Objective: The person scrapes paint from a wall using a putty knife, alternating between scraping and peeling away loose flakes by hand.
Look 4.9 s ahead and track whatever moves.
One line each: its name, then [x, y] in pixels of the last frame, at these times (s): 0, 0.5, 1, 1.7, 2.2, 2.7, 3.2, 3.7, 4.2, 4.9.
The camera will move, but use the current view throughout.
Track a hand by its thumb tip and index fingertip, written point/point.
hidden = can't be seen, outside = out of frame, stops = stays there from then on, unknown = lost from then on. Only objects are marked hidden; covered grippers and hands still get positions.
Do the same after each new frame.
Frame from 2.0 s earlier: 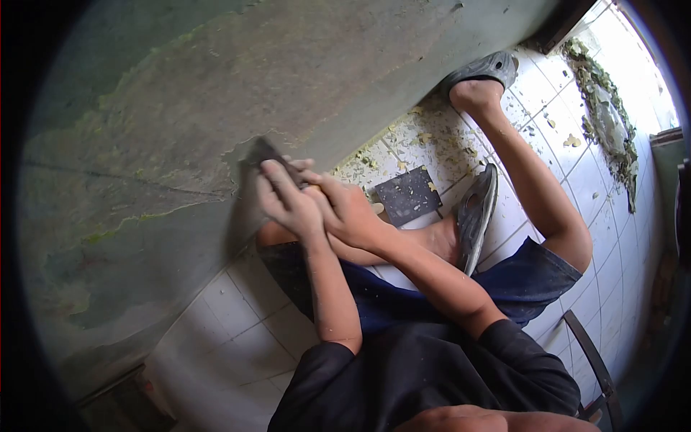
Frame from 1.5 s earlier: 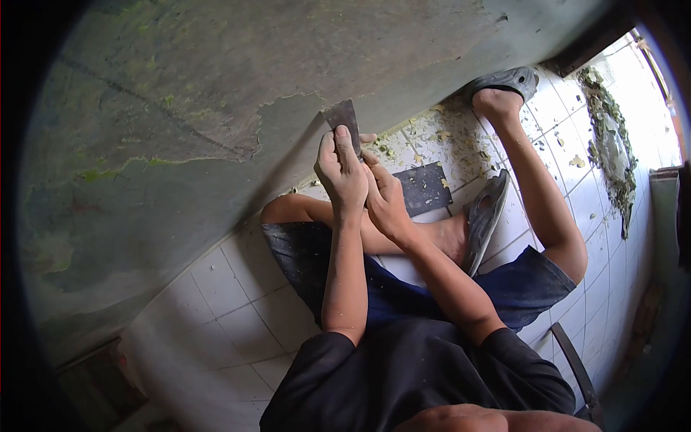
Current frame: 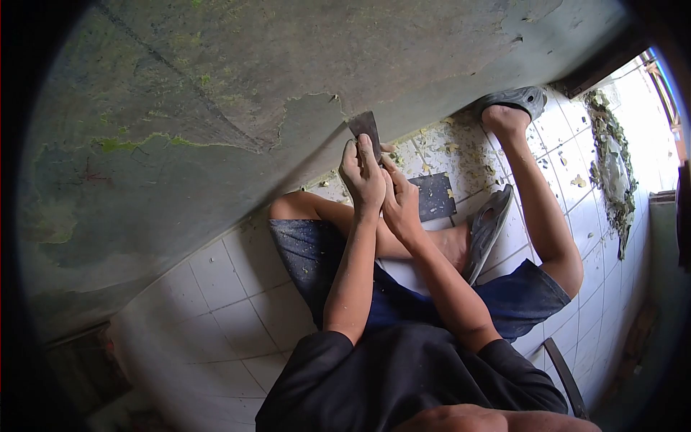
metal putty knife with orange handle: [371, 149] [372, 146] [375, 146] [361, 140] [358, 141] [359, 133] [350, 123] [377, 150] stops
left hand: [363, 136]/[374, 148] [361, 133]/[374, 143] [364, 134]/[376, 145] [353, 130]/[367, 144] [350, 129]/[364, 144] [351, 119]/[364, 136] [344, 111]/[352, 136] [366, 135]/[380, 152] [359, 137]/[374, 148] [360, 134]/[373, 144]
right hand: [382, 172]/[380, 157] [381, 170]/[379, 154] [384, 172]/[382, 157] [372, 172]/[369, 152] [370, 170]/[365, 149] [370, 162]/[367, 142] [344, 168]/[342, 137] [383, 177]/[378, 179] [384, 172]/[389, 180] [386, 168]/[387, 168]

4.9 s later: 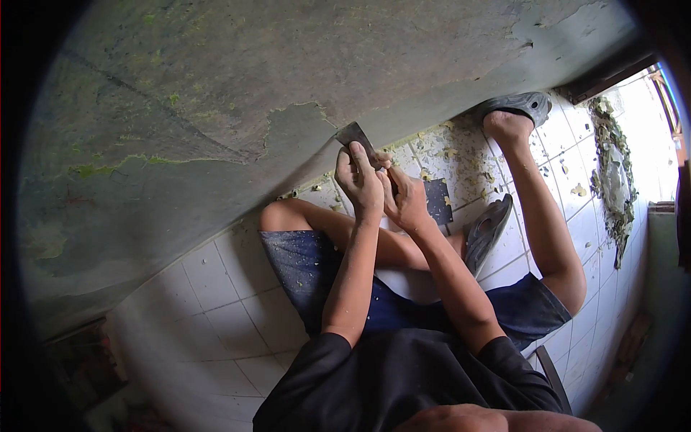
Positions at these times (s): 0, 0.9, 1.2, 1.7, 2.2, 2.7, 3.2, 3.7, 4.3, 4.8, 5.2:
metal putty knife with orange handle: [368, 154] [370, 156] [379, 138] [377, 132] [362, 141] [380, 143] [385, 138] [380, 140] [360, 156] stops
left hand: [353, 141]/[368, 152] [355, 141]/[365, 162] [367, 132]/[382, 134] [364, 126]/[378, 131] [353, 134]/[367, 140] [370, 135]/[381, 139] [374, 134]/[383, 137] [371, 136]/[382, 144] [346, 138]/[352, 159] stops
right hand: [381, 176]/[382, 176] [384, 180]/[382, 164] [408, 158]/[400, 140] [402, 146]/[396, 133] [390, 154]/[381, 143] [396, 154]/[393, 151] [401, 152]/[394, 141] [397, 157]/[390, 144] [373, 176]/[369, 196] [366, 196]/[358, 213] [370, 194]/[362, 209]

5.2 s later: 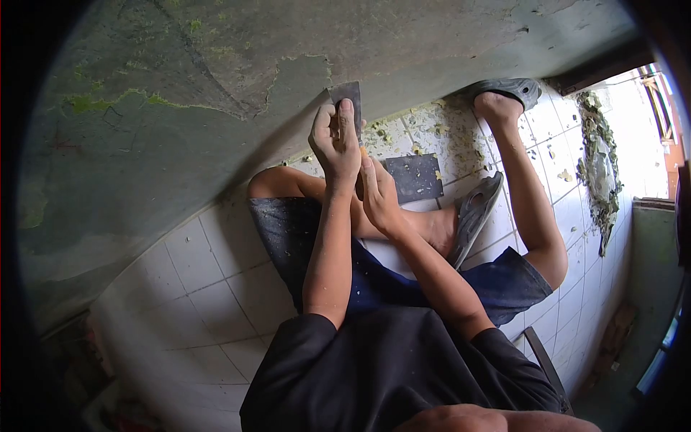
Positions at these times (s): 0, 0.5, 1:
right hand: [367, 159]/[356, 175] [358, 150]/[352, 158] [365, 160]/[359, 161]

